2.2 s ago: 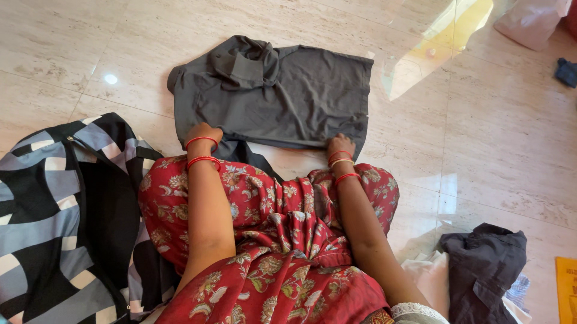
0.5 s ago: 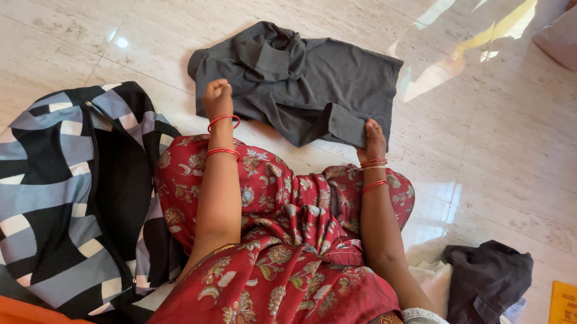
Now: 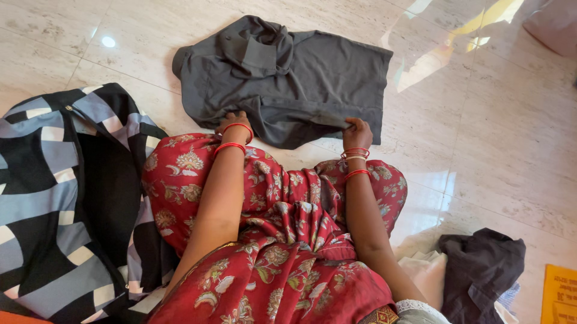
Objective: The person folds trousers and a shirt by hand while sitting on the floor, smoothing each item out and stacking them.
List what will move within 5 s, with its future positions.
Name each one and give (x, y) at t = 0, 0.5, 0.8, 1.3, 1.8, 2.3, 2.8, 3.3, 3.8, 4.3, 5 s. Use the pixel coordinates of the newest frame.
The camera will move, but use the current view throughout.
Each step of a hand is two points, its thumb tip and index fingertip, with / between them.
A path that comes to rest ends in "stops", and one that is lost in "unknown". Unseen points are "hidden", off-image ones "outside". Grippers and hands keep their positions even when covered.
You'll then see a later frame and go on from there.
dark grey button-up shirt: (284, 86) (284, 84) (284, 82) (281, 82) (283, 82) (281, 84) (289, 93) (290, 111) stops
left hand: (247, 139)/(240, 113) (236, 113)/(232, 106) (216, 85)/(216, 81) (210, 84)/(206, 87) (202, 77)/(201, 77) (247, 99)/(237, 90) (260, 119)/(242, 113) (254, 105)/(249, 85) (246, 82)/(244, 83) (216, 71)/(214, 69) (316, 137)/(307, 140)
right hand: (345, 125)/(350, 119) (387, 126)/(389, 113) (384, 113)/(384, 115) (379, 120)/(382, 114) (378, 123)/(386, 112) (324, 126)/(330, 111) (314, 129)/(330, 130) (319, 144)/(332, 142) (319, 150)/(331, 143) (319, 147)/(331, 142) (312, 143)/(308, 135)

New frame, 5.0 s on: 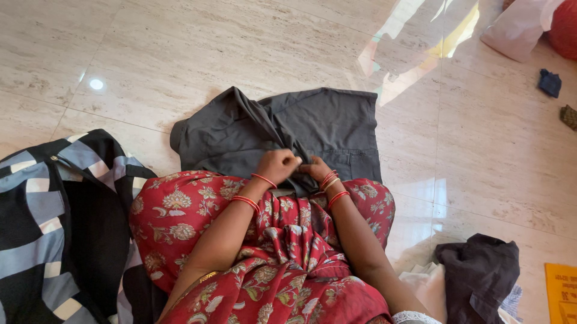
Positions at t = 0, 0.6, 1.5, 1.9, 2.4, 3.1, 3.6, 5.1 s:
left hand: (299, 160)/(291, 163) (245, 125)/(230, 132) (250, 132)/(249, 136) (246, 124)/(243, 126) (240, 111)/(235, 118) (224, 111)/(226, 111) (207, 127)/(207, 125) (245, 149)/(242, 135)
right hand: (299, 165)/(294, 159) (294, 189)/(287, 185) (285, 182)/(286, 172) (316, 130)/(318, 124) (325, 89)/(328, 98) (370, 97)/(373, 93) (366, 148)/(369, 147) (347, 140)/(350, 140)

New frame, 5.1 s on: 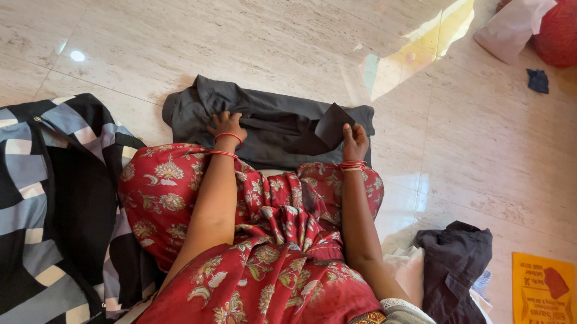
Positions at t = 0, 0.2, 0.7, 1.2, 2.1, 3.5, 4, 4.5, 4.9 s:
dark grey button-up shirt: (270, 124) (269, 128) (269, 131) (270, 133) (274, 133) (274, 137) (272, 136) (280, 137) (277, 132)
left hand: (242, 130)/(240, 115) (244, 126)/(238, 117) (242, 129)/(237, 119) (244, 132)/(237, 115) (234, 112)/(232, 109) (336, 283)/(404, 235) (399, 278)/(446, 255) (300, 154)/(365, 116) (278, 147)/(265, 124)
right hand: (347, 126)/(350, 127) (360, 128)/(360, 127) (361, 135)/(364, 126) (355, 125)/(362, 134) (387, 129)/(390, 132) (331, 139)/(349, 125) (331, 140)/(349, 127) (325, 140)/(342, 125) (312, 151)/(322, 133)

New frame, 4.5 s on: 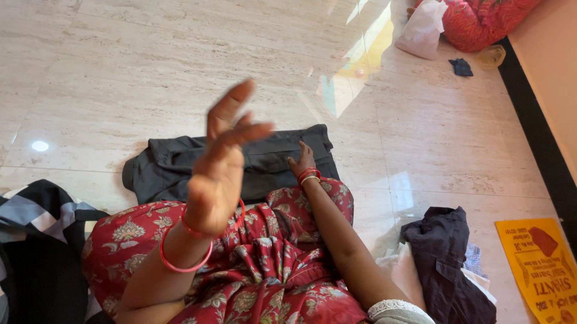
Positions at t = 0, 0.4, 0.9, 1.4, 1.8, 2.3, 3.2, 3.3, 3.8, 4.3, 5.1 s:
dark grey button-up shirt: (245, 166) (240, 162) (240, 163) (241, 160) (262, 147) (241, 149) (232, 139) (232, 140) (236, 142) (235, 142) (232, 149)
left hand: (197, 184)/(264, 135) (243, 176)/(226, 157) (248, 187)/(227, 163) (244, 183)/(226, 157) (250, 171)/(233, 146) (196, 146)/(203, 147) (230, 172)/(214, 164) (229, 167)/(219, 168) (220, 166)/(208, 168) (202, 164)/(182, 155) (232, 192)/(211, 167)
right hand: (289, 158)/(301, 141) (279, 171)/(286, 152) (317, 144)/(344, 138) (313, 151)/(326, 153) (342, 130)/(349, 130) (262, 128)/(272, 121) (273, 156)/(269, 134) (282, 149)/(279, 128) (270, 162)/(280, 162) (273, 158)/(286, 148) (245, 199)/(254, 165)

